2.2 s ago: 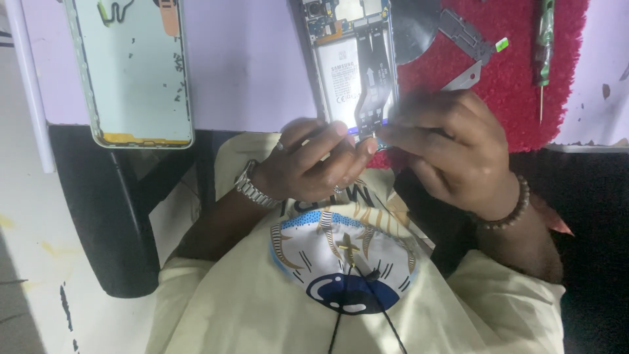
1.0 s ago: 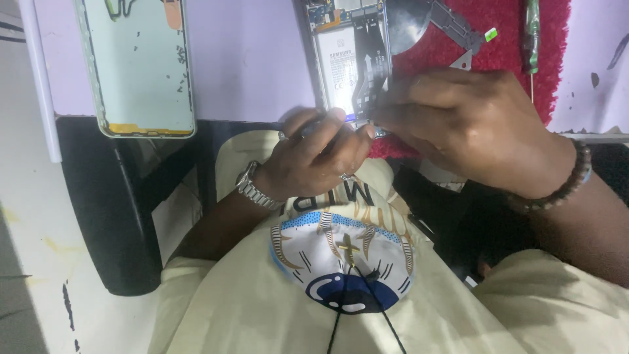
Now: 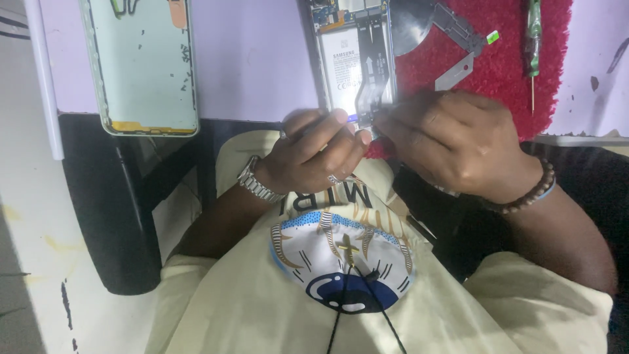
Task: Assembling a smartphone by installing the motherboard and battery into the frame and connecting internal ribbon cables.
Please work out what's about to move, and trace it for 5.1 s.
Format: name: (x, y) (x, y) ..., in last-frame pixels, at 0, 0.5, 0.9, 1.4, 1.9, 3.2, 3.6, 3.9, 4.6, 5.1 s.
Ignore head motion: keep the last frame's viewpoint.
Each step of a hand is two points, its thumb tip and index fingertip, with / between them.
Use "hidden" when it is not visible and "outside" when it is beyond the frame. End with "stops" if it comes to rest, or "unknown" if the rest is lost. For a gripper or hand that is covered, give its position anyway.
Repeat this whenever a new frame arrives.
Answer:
right hand: (385, 133)/(379, 121) (387, 136)/(381, 126) (383, 146)/(378, 127) (384, 143)/(384, 137) (393, 131)/(384, 125) (375, 148)/(376, 129) (398, 137)/(399, 113) (384, 133)/(384, 123) (364, 130)/(365, 111) (363, 126)/(376, 121)

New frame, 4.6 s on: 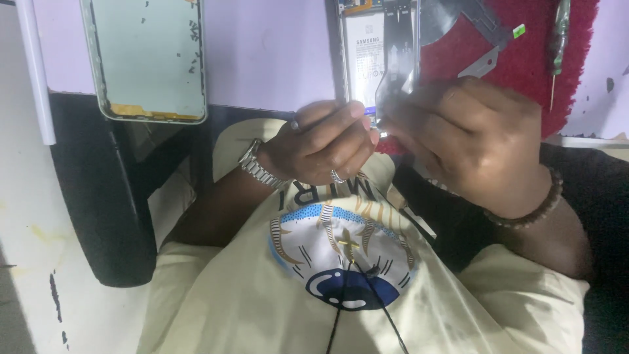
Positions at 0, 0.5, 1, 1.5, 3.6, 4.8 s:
left hand: (373, 130)/(371, 132) (373, 128)/(369, 127) (373, 128)/(371, 132) (374, 129)/(374, 134) (352, 136)/(357, 148) (380, 125)/(371, 129)
right hand: (383, 124)/(386, 103) (382, 119)/(397, 115) (387, 133)/(383, 119) (393, 138)/(383, 122) (404, 116)/(407, 102) (416, 140)/(403, 116)

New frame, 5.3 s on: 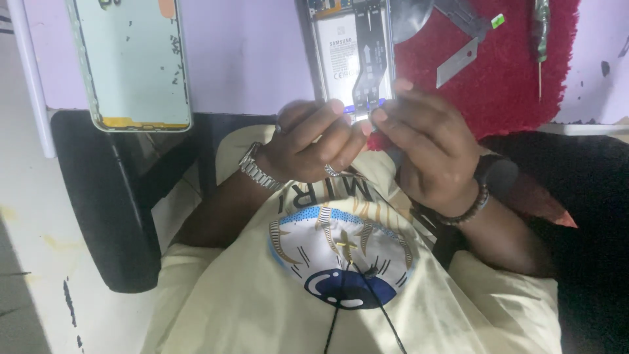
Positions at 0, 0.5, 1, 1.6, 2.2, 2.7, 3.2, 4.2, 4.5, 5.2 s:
opened Samsung smartphone: (351, 43) (352, 42) (374, 89) (362, 143) (368, 170) (375, 169) (379, 166) (381, 163) (371, 150) (336, 148)
left hand: (362, 128)/(354, 133) (358, 132)/(356, 139) (390, 200)/(388, 196) (241, 103)/(373, 8) (265, 169)/(368, 55) (282, 178)/(382, 63) (288, 181)/(394, 64) (295, 158)/(381, 66) (280, 116)/(371, 46) (219, 128)/(311, 37)
right hand: (398, 141)/(382, 115) (425, 138)/(425, 100) (432, 145)/(424, 71) (426, 175)/(437, 117) (376, 206)/(363, 174) (371, 191)/(364, 168) (378, 195)/(370, 165) (366, 200)/(363, 170) (362, 223)/(367, 176) (349, 224)/(345, 178)

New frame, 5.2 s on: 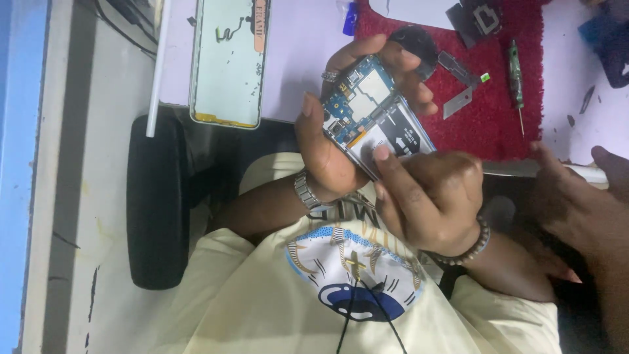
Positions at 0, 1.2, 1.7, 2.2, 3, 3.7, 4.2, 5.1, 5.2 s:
opened Samsung smartphone: (381, 122) (388, 128) (395, 129) (396, 129) (396, 128) (390, 123) (379, 119) (384, 117) (384, 117)
left hand: (310, 99)/(377, 47) (328, 126)/(394, 60) (337, 125)/(404, 63) (337, 126)/(406, 65) (334, 123)/(403, 63) (344, 140)/(393, 57) (323, 102)/(389, 42) (319, 94)/(388, 40) (321, 97)/(386, 41)
right hand: (382, 191)/(382, 153) (385, 169)/(379, 139) (389, 176)/(390, 141) (401, 169)/(395, 137) (386, 172)/(390, 137) (384, 164)/(387, 139) (387, 175)/(387, 125) (376, 158)/(377, 127) (369, 159)/(372, 128)

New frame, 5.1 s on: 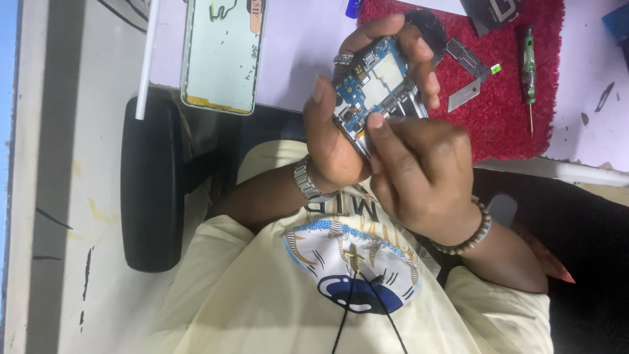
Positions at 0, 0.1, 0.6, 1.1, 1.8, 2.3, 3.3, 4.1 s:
opened Samsung smartphone: (389, 108) (389, 108) (376, 92) (464, 56) (486, 55) (440, 87) (442, 64) (440, 62)
left hand: (321, 82)/(397, 25) (323, 85)/(395, 26) (286, 74)/(351, 2) (410, 78)/outside (527, 61)/(487, 29) (459, 46)/(458, 21) (487, 14)/outside (486, 12)/outside
right hand: (379, 151)/(382, 118) (372, 152)/(376, 120) (391, 146)/(398, 111) (484, 104)/(489, 86) (478, 104)/(481, 94) (476, 109)/(480, 107) (465, 78)/(473, 80) (465, 74)/(468, 74)

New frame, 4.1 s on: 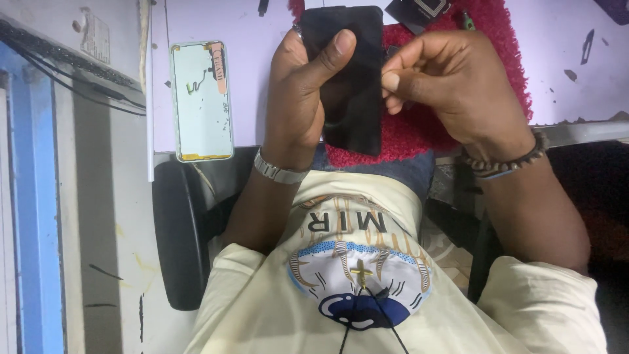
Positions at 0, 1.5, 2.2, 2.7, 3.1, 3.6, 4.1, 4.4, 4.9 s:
opened Samsung smartphone: (346, 79) (346, 79) (342, 72) (324, 49) (328, 43) (328, 46) (331, 35) (352, 127) (370, 125)
left hand: (351, 33)/(350, 10) (351, 34)/(346, 16) (339, 30)/(333, 13) (304, 6)/outside (248, 7)/outside (252, 9)/outside (306, 38)/outside (322, 134)/(315, 126) (357, 164)/(344, 132)
right hand: (379, 80)/(383, 80) (379, 80)/(381, 77) (379, 71)/(377, 66) (348, 86)/(346, 76) (349, 85)/(338, 71) (350, 86)/(340, 77) (363, 77)/(368, 65) (406, 99)/(402, 110) (409, 116)/(401, 117)

